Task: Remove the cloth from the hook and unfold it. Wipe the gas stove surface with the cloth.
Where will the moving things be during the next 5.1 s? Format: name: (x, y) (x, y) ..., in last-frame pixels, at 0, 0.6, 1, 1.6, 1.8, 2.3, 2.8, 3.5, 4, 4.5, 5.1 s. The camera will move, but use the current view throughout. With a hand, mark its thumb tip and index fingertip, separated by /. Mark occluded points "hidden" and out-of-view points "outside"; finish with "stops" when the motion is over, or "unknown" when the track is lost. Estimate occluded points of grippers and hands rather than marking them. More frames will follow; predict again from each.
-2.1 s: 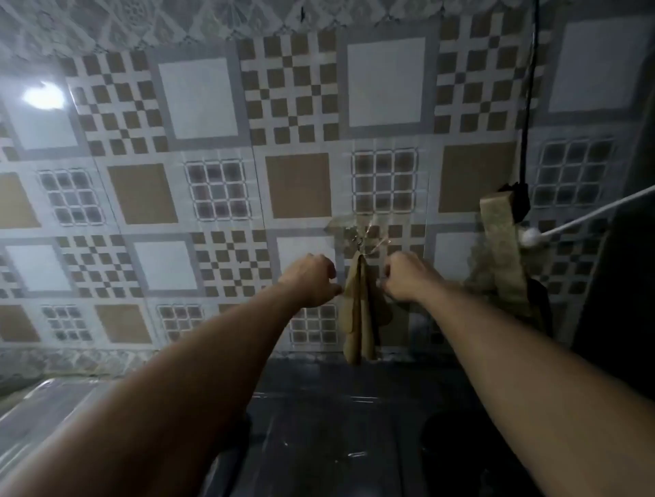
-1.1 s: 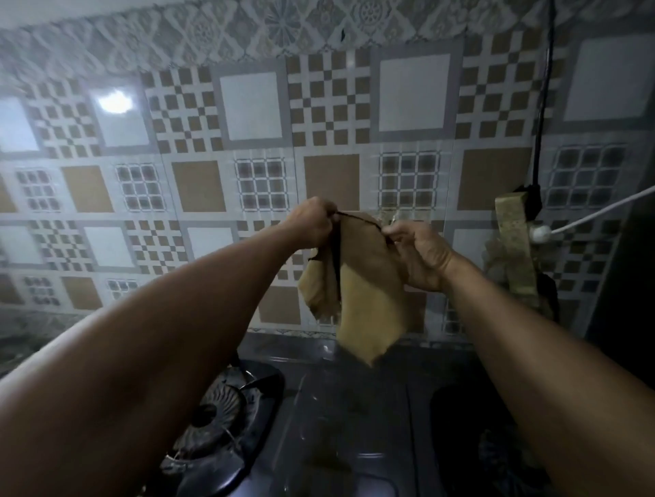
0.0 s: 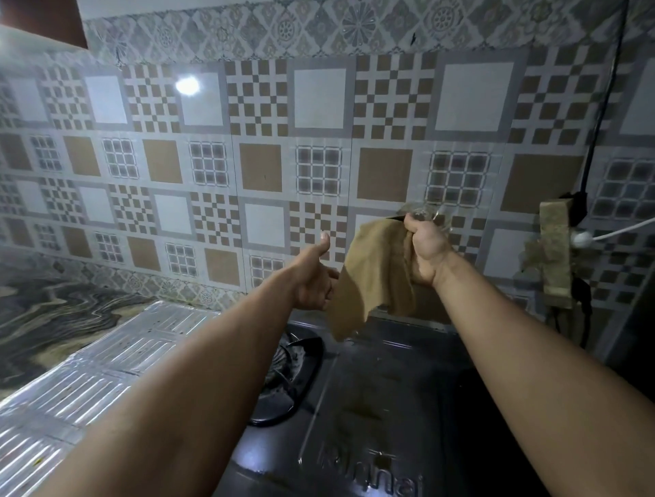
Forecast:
tan cleaning cloth: (375, 272) (369, 281) (364, 272) (363, 260) (368, 265) (363, 290) (355, 289) (363, 338) (330, 331) (285, 309) (246, 323)
left hand: (333, 238)/(353, 288) (337, 271)/(341, 273) (325, 238)/(324, 224) (317, 225)/(319, 212) (319, 228)/(319, 225) (342, 255)/(346, 254) (344, 258)/(342, 254) (265, 302)/(269, 299) (241, 315)/(215, 305) (227, 315)/(205, 307) (218, 321)/(192, 302)
right hand: (405, 215)/(376, 232) (422, 243)/(406, 246) (421, 245)/(408, 248) (412, 244)/(410, 227) (416, 230)/(412, 229) (385, 257)/(382, 257) (388, 278)/(371, 276) (353, 289)/(348, 297) (321, 321)/(330, 303) (268, 308)/(270, 291) (214, 323)/(206, 324)

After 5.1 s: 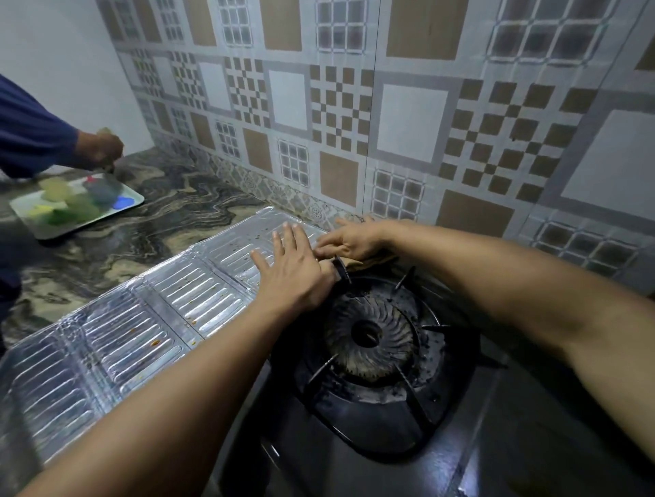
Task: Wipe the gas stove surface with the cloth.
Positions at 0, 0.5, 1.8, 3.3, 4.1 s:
tan cleaning cloth: (358, 262) (392, 251) (484, 417) (194, 400) (210, 357)
left hand: (323, 258)/(295, 223) (329, 253)/(292, 229) (455, 399)/(438, 309) (168, 345)/(189, 352) (135, 366)/(163, 374)
right hand: (319, 255)/(309, 252) (391, 251)/(383, 230) (482, 399)/(508, 351) (155, 418)/(206, 346) (174, 354)/(222, 320)

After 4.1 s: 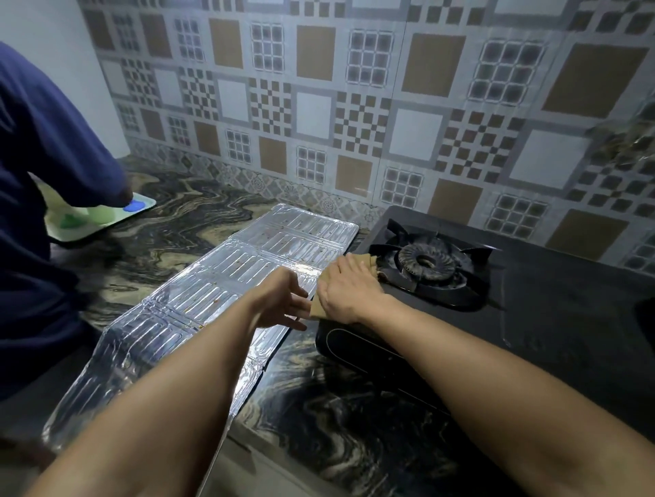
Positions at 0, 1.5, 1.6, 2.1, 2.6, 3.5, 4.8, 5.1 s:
tan cleaning cloth: (338, 284) (406, 222) (416, 221) (418, 223) (394, 217) (497, 273) (325, 287) (349, 254)
left hand: (296, 292)/(309, 298) (403, 214)/(384, 202) (405, 219)/(391, 206) (405, 220)/(374, 201) (405, 217)/(363, 198) (420, 215)/(390, 199) (310, 267)/(312, 282) (325, 254)/(327, 268)
right hand: (320, 281)/(334, 263) (400, 209)/(396, 201) (414, 211)/(409, 204) (410, 218)/(399, 206) (392, 222)/(378, 208) (495, 269)/(489, 250) (326, 270)/(342, 259) (354, 243)/(348, 226)

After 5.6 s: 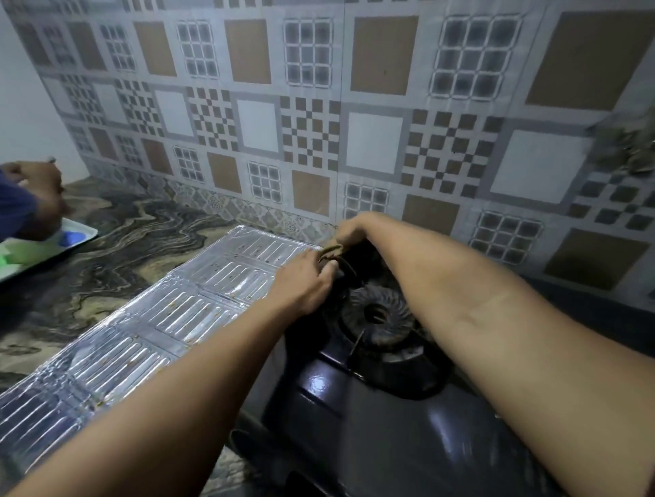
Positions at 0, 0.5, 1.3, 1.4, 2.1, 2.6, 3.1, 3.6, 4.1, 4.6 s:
tan cleaning cloth: (332, 247) (477, 278) (599, 320) (630, 330) outside outside outside outside outside outside
left hand: (335, 259)/(324, 257) (450, 269)/(427, 245) (491, 285)/(466, 262) (494, 285)/(467, 261) outside outside outside outside outside outside
right hand: (350, 255)/(352, 262) (475, 264)/(483, 253) (591, 314)/(600, 286) (617, 322)/(628, 294) outside outside outside outside outside outside

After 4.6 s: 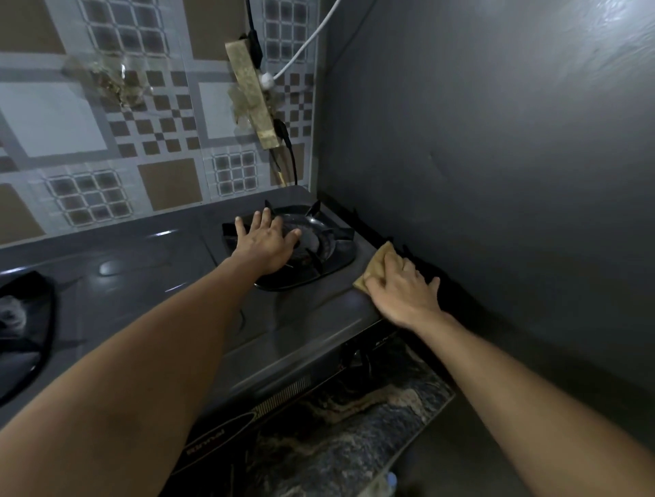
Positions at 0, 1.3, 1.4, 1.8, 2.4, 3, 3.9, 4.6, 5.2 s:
tan cleaning cloth: (377, 271) (282, 332) (296, 326) (369, 281) (369, 281) (320, 321) (179, 301) (100, 277) (86, 289)
left hand: (296, 229)/(279, 216) (292, 216)/(276, 214) (288, 215)/(271, 211) (286, 219)/(269, 219) (289, 223)/(270, 221) (231, 217)/(210, 219) (70, 261)/(30, 254) (37, 255)/(3, 247) (35, 251)/(1, 246)
right hand: (369, 275)/(389, 254) (289, 352)/(280, 323) (298, 318)/(287, 315) (391, 224)/(391, 243) (382, 244)/(389, 225) (311, 312)/(351, 268) (138, 310)/(190, 257) (68, 316)/(38, 279) (48, 341)/(41, 291)

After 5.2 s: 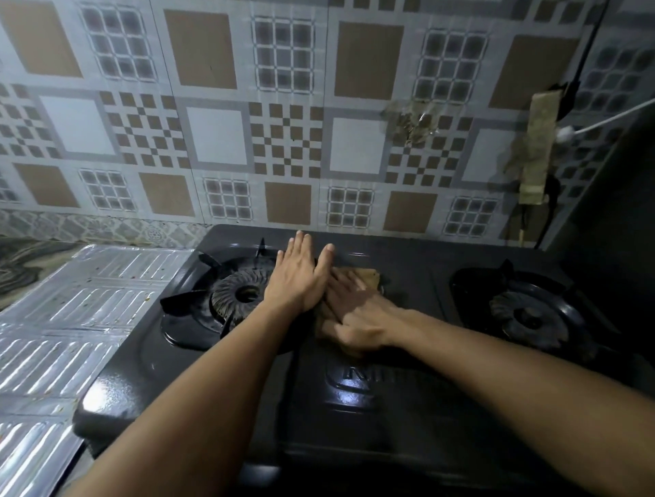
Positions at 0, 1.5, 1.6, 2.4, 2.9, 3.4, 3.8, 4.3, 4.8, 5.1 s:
tan cleaning cloth: (353, 292) (512, 465) (544, 473) outside (537, 484) (298, 445) (164, 418) (104, 414) (130, 396) (136, 411)
left hand: (329, 248)/(307, 233) (341, 258)/(323, 235) (354, 269)/(343, 235) (467, 351)/(437, 349) (441, 354)/(414, 329) (166, 354)/(164, 366) (39, 374)/(68, 381) (10, 387)/(70, 411) (3, 393)/(49, 405) (5, 397)/(42, 393)
right hand: (317, 321)/(317, 276) (481, 472)/(496, 380) (516, 477)/(530, 388) (640, 475)/(628, 398) outside/(481, 397) (254, 471)/(265, 378) (129, 455)/(144, 368) (61, 445)/(94, 355) (75, 445)/(69, 390) (116, 459)/(73, 412)

